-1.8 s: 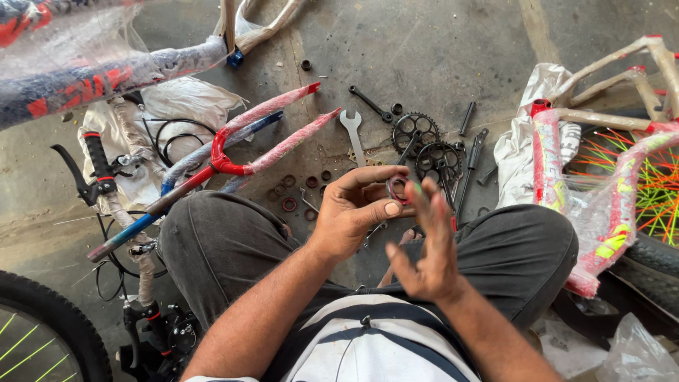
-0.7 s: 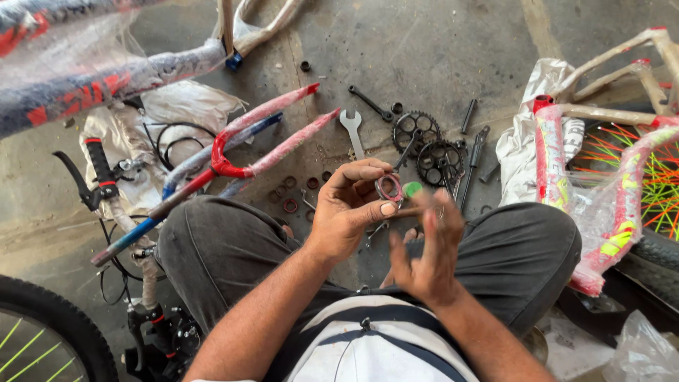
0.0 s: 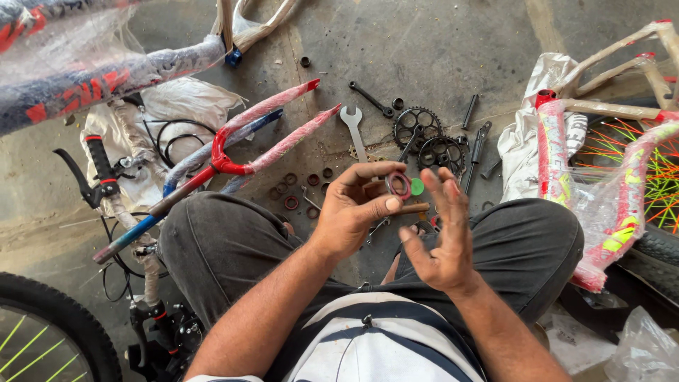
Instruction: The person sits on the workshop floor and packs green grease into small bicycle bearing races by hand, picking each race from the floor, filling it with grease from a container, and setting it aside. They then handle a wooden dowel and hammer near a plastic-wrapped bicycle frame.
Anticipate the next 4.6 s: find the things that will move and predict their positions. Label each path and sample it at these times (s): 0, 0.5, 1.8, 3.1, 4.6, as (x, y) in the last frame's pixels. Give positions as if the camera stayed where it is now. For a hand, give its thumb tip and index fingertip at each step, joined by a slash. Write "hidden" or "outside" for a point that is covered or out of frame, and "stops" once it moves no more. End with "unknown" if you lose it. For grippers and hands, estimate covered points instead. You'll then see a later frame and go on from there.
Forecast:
dark red bearing race: (398, 185) (392, 182) (309, 216) (308, 225) (308, 225)
small grease jar: hidden hidden (410, 189) (410, 189) (287, 145)
green jar lid: (416, 187) (416, 187) (416, 187) (416, 187) (297, 126)
left hand: (395, 203)/(392, 170) (390, 202)/(389, 167) (309, 223)/(291, 208) (384, 224)/(379, 204) (295, 149)/(247, 115)
right hand: (404, 228)/(446, 181) (388, 230)/(422, 211) (439, 167)/(469, 117) (602, 131)/(597, 126) unknown

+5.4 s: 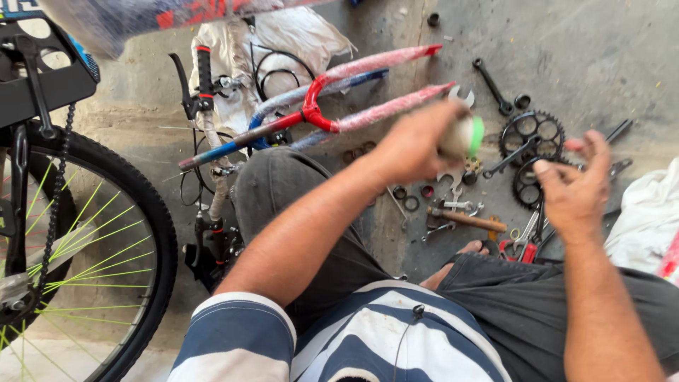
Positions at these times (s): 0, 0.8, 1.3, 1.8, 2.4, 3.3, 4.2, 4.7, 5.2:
small grease jar: (456, 138) (465, 180) (459, 117) (457, 116) (456, 121) (469, 168) (468, 155) stops
green jar lid: (475, 136) (477, 183) (545, 174) (555, 179) (540, 174) (471, 179) (447, 218) (453, 225) (445, 241)
left hand: (457, 164)/(463, 107) (451, 198)/(468, 160) (449, 149)/(452, 96) (445, 143)/(449, 90) (444, 147)/(452, 96) (439, 191)/(473, 160) (445, 171)/(471, 134) (453, 170)/(478, 133) (446, 168)/(476, 137)
right hand: (543, 165)/(589, 138) (469, 189)/(520, 150) (529, 188)/(613, 161) (537, 198)/(626, 172) (523, 190)/(604, 162) (443, 195)/(524, 155) (431, 234)/(493, 166) (462, 239)/(510, 156) (463, 249)/(458, 165)

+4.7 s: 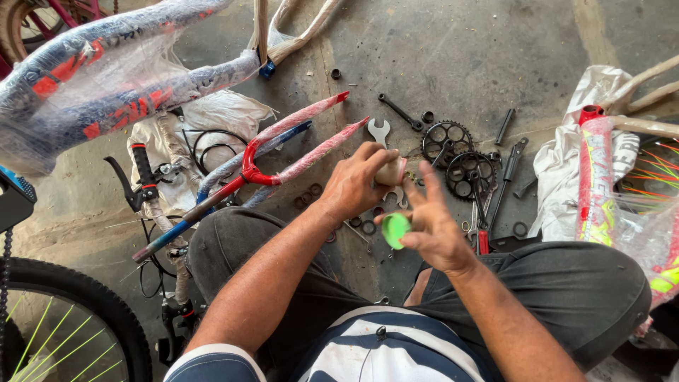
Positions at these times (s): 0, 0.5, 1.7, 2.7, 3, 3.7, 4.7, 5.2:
small grease jar: (389, 171) (389, 168) (395, 159) (367, 192) (380, 208) (575, 378) hidden hidden
green jar lid: (397, 230) (395, 246) (407, 212) (378, 193) (407, 217) (579, 375) hidden hidden
left hand: (388, 186)/(394, 151) (382, 187)/(394, 154) (398, 180)/(395, 145) (376, 204)/(377, 172) (365, 203)/(370, 168) (333, 211)/(334, 191) (299, 211)/(289, 191) (317, 330)/(303, 324)
right hand: (410, 240)/(424, 160) (412, 248)/(388, 180) (408, 221)/(415, 161) (382, 210)/(397, 180) (374, 227)/(418, 207) (563, 360)/(626, 373) unknown

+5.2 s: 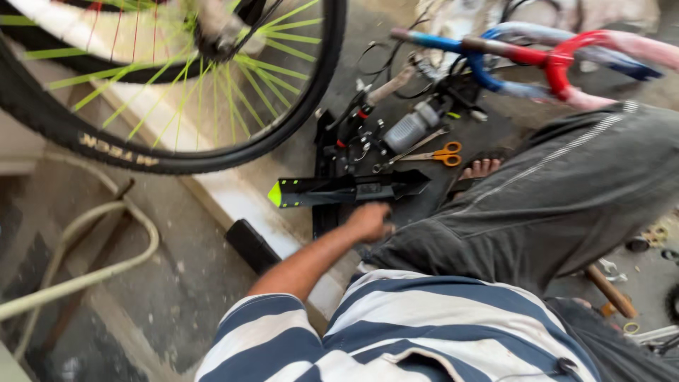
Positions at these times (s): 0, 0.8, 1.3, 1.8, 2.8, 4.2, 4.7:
left hand: (398, 226)/(392, 211) (401, 84)/(403, 75) (546, 100)/(558, 82) (522, 166)/(539, 154) (534, 161)/(552, 149) (539, 153)/(556, 139) unknown

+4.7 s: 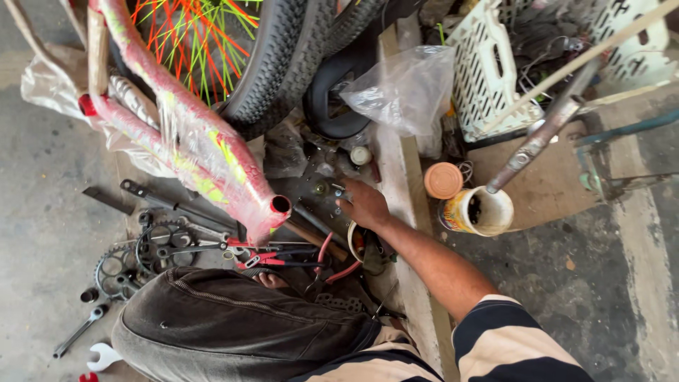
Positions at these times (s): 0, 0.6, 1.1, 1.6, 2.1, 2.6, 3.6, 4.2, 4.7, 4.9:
dirty brown rag: hidden hidden (460, 133) (354, 159) (147, 330) outside outside outside outside outside
right hand: (338, 201)/(343, 175) (446, 148)/(459, 141) (462, 121)/(467, 112) (390, 150)/(393, 135) (192, 361)/(146, 301) outside (177, 379)/outside outside (184, 359)/outside (179, 372)/outside

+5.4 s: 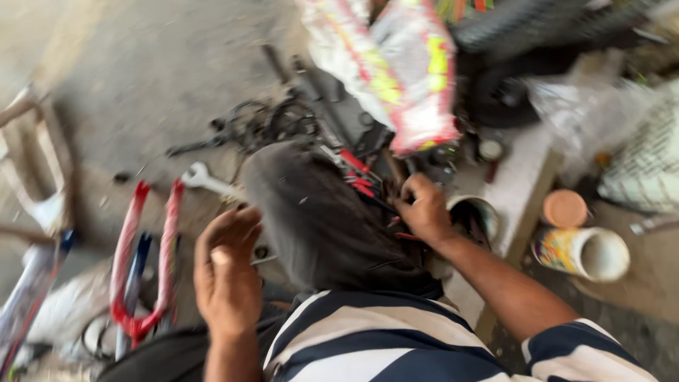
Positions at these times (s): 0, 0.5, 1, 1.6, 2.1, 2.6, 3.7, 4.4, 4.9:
dirty brown rag: (236, 228) (202, 252) (213, 238) (246, 203) (251, 210) (235, 235) (240, 239) (232, 252) (232, 269)
small bottle with green nozzle cap: (436, 169) (442, 166) (442, 164) (607, 263) (589, 249) stops
yellow tub filled with tools: (472, 221) (472, 221) (472, 221) (472, 221) (472, 221) (456, 233) (445, 265) (440, 291) (440, 291)
left hand: (221, 251)/(232, 215) (192, 254)/(198, 240) (196, 235)/(203, 233) (241, 193)/(245, 189) (249, 200)/(251, 195) (243, 227)/(243, 223) (254, 233)/(250, 227) (247, 247)/(244, 244) (247, 262)/(240, 259)
right hand: (392, 204)/(402, 201) (430, 180)/(454, 165) (434, 172)/(446, 154) (590, 270)/(619, 272) (502, 229)/(512, 216) (471, 234)/(456, 219) (465, 263)/(448, 243) (438, 206)/(440, 197) (428, 202)/(428, 199)

